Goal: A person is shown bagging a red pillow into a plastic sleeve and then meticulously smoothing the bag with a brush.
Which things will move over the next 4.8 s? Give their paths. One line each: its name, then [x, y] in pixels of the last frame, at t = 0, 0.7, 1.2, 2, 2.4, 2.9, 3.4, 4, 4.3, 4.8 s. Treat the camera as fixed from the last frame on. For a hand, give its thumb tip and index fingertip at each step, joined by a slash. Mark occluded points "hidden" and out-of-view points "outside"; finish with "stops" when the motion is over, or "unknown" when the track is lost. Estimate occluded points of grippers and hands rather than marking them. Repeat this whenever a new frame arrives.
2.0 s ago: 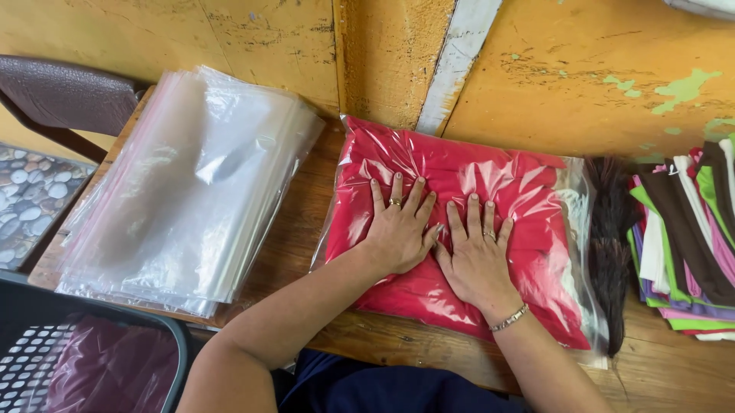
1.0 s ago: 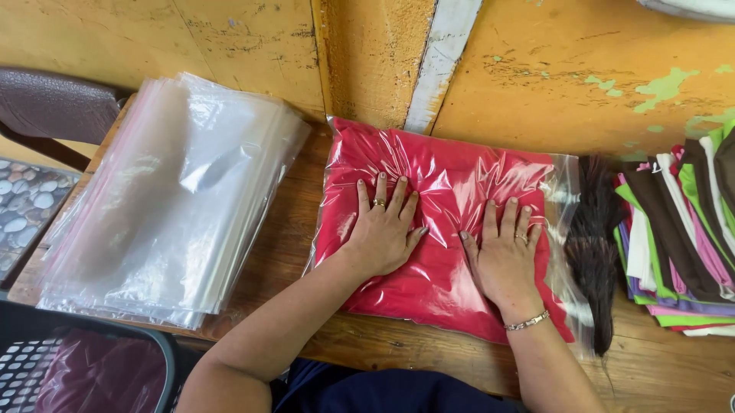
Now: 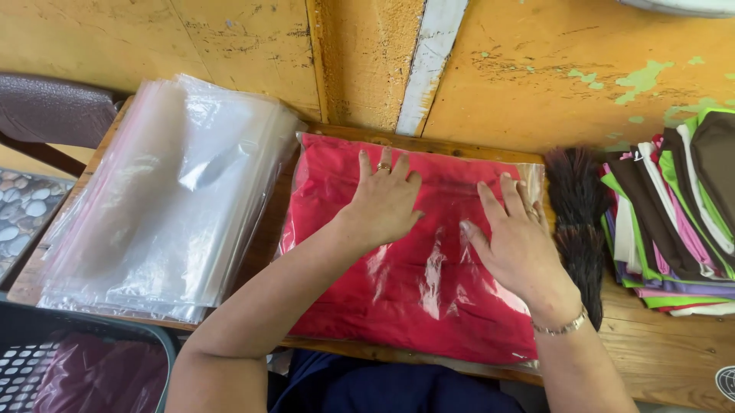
red pillow in clear plastic bag: [416, 247] [409, 242] [414, 244] [422, 234] [423, 233] [423, 227] [419, 229] [411, 210] [415, 219] [418, 211]
left hand: [421, 216]/[413, 180] [430, 201]/[422, 164] [425, 188]/[417, 169] [418, 240]/[412, 200] [417, 237]/[411, 198] [411, 231]/[402, 196] [421, 296]/[426, 237] [444, 382]/[475, 337] [430, 213]/[431, 175] [415, 206]/[405, 171]
right hand: [463, 224]/[479, 187] [449, 206]/[467, 178] [454, 209]/[468, 180] [408, 272]/[422, 226] [410, 267]/[422, 222] [470, 205]/[482, 170] [480, 185]/[494, 164] [478, 316]/[470, 303] [471, 217]/[496, 188] [431, 227]/[458, 193]

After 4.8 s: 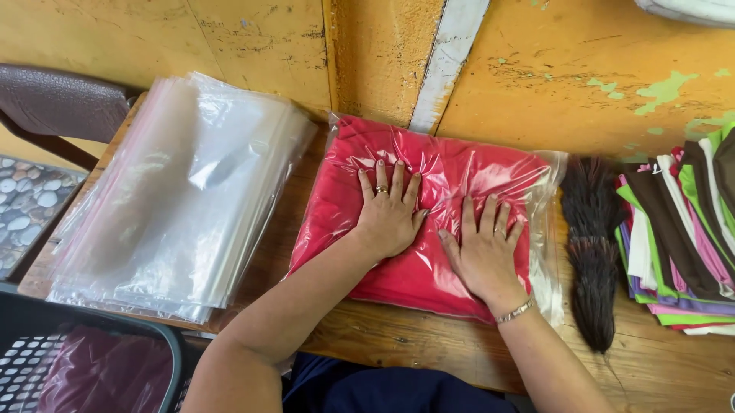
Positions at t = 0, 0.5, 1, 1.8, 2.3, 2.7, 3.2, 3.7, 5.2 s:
red pillow in clear plastic bag: [427, 216] [431, 244] [436, 247] [439, 245] [441, 240] [442, 240] [437, 240] [434, 248] [445, 244]
left hand: [424, 212]/[416, 175] [418, 241]/[410, 215] [405, 186]/[384, 153] [404, 182]/[383, 150] [402, 184]/[387, 150] [400, 190]/[392, 157] [398, 186]/[386, 155] [414, 248]/[408, 207] [414, 213]/[394, 177]
right hand: [440, 233]/[468, 199] [484, 230]/[492, 214] [448, 200]/[473, 177] [446, 198]/[481, 172] [419, 219]/[438, 183] [415, 227]/[434, 187] [433, 213]/[449, 180] [418, 283]/[440, 242] [469, 209]/[495, 185]

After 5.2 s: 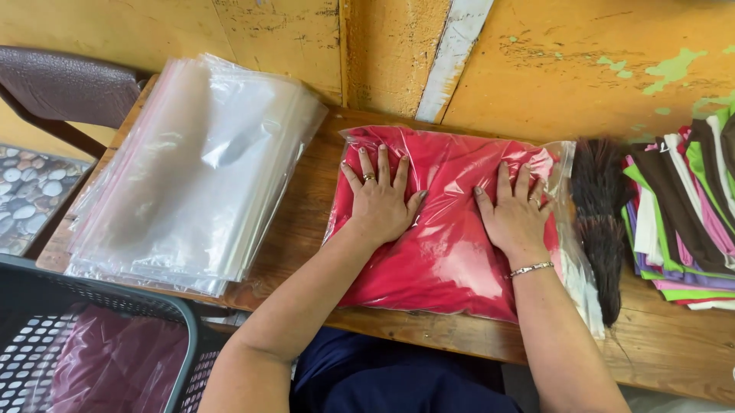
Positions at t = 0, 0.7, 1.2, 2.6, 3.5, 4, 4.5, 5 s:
dark bristle brush: [601, 223] [600, 221] [404, 211] [462, 224] [465, 231] [407, 253] [492, 229] [505, 192]
left hand: [423, 192]/[404, 158] [425, 196]/[410, 169] [396, 210]/[399, 162] [412, 205]/[391, 155] [411, 209]/[386, 156] [412, 206]/[388, 156] [426, 215]/[402, 161] [424, 214]/[404, 159]
right hand: [477, 189]/[503, 166] [598, 245]/[612, 239] [410, 246]/[412, 210] [462, 250]/[474, 218] [477, 261]/[480, 232] [422, 285]/[418, 253] [495, 248]/[503, 224] [511, 201]/[518, 193]

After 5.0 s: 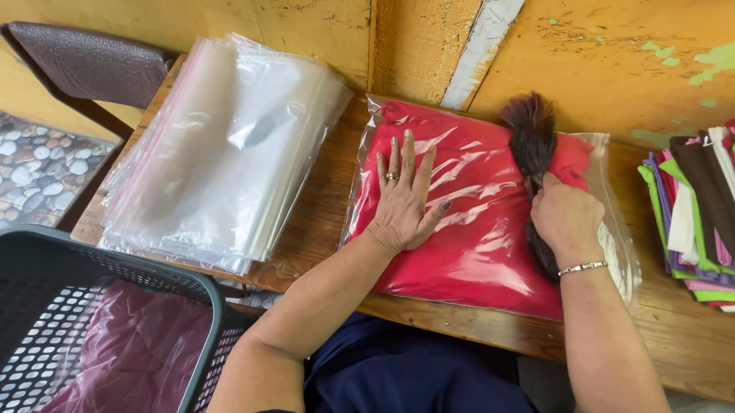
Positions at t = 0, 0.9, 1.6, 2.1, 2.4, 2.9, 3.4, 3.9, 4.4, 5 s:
red pillow in clear plastic bag: [482, 209] [483, 211] [483, 214] [477, 211] [476, 210] [478, 214] [475, 215] [473, 208] [513, 136] [481, 227]
dark bristle brush: [536, 184] [493, 221] [477, 218] [530, 199] [558, 201] [490, 227] [634, 231] [689, 253] stops
left hand: [452, 203]/[434, 146] [452, 202]/[436, 157] [456, 203]/[432, 154] [461, 204]/[436, 155] [456, 205]/[429, 154] [455, 204]/[431, 156] [457, 202]/[437, 164] [461, 207]/[448, 173] [478, 210]/[477, 149] [460, 387]/[458, 329]
right hand: [540, 193]/[546, 186] [492, 252]/[495, 221] [476, 245]/[473, 217] [519, 226]/[526, 200] [547, 226]/[558, 204] [482, 254]/[483, 226] [616, 252]/[646, 248] [505, 164]/[516, 120] [659, 117]/[648, 108] [475, 312]/[490, 280]

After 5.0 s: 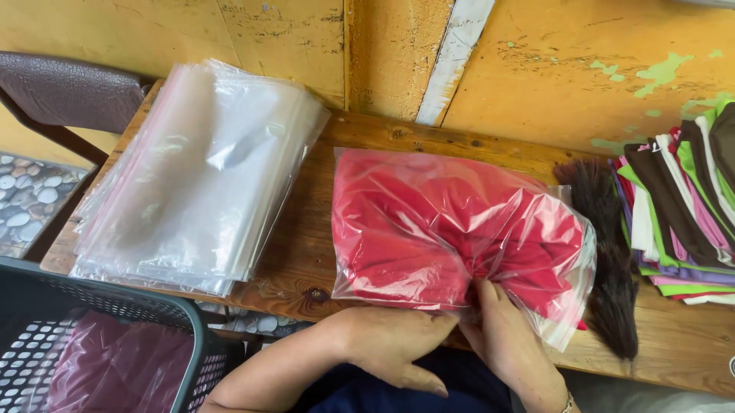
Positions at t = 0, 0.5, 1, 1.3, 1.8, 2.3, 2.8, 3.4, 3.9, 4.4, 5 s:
red pillow in clear plastic bag: [459, 235] [435, 246] [430, 234] [427, 234] [431, 238] [436, 236] [436, 235] [425, 233] [435, 236] [429, 234] [453, 233]
dark bristle brush: [605, 250] [605, 250] [605, 250] [605, 250] [605, 250] [605, 250] [643, 235] [534, 221] [463, 240] [476, 238] [405, 209]
left hand: [447, 393]/[443, 336] [435, 271]/[424, 213] [445, 260]/[425, 208] [438, 259]/[410, 206] [465, 223]/[445, 173] [473, 242]/[467, 188] [465, 209]/[455, 162] [446, 196]/[426, 145] [442, 202]/[419, 146] [446, 258]/[433, 210] [454, 273]/[435, 240]
right hand: [459, 320]/[472, 287] [576, 251]/[617, 234] [537, 218]/[585, 186] [562, 239]/[571, 223] [540, 243]/[542, 231] [568, 238]/[571, 233] [622, 270]/[637, 261] [530, 250]/[532, 230] [474, 275]/[468, 241] [494, 268]/[490, 240] [441, 234]/[434, 218]

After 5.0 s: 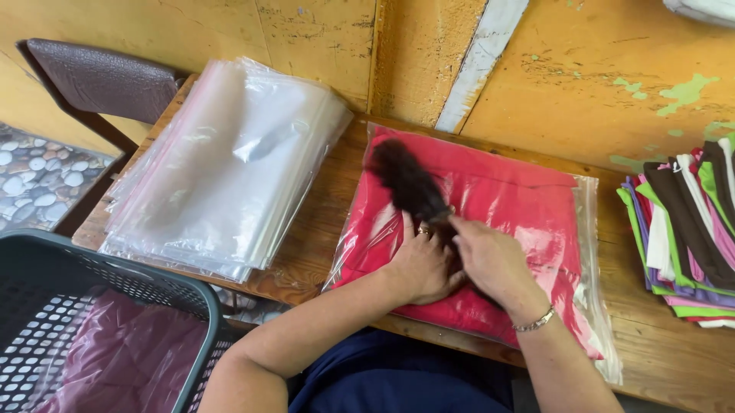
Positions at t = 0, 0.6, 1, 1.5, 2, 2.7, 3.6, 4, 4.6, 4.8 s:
red pillow in clear plastic bag: [469, 239] [470, 237] [474, 237] [473, 239] [475, 241] [458, 242] [441, 248] [425, 259] [414, 268] [406, 279]
dark bristle brush: [427, 209] [498, 206] [502, 241] [473, 251] [468, 266] [615, 257] [625, 265] stops
left hand: [468, 278]/[451, 245] [468, 267]/[455, 193] [465, 253]/[454, 190] [469, 248]/[453, 192] [470, 245]/[453, 189] [465, 265]/[444, 215] [445, 261]/[433, 217] [417, 279]/[398, 243] [481, 248]/[463, 197] [467, 295]/[458, 227]
right hand: [457, 240]/[450, 224] [500, 239]/[508, 221] [515, 284]/[513, 260] [485, 297]/[485, 267] [462, 306]/[455, 277] [606, 288]/[650, 267] [541, 212]/[550, 207] [525, 226]/[528, 226] [503, 244]/[507, 237] [517, 246]/[514, 252]

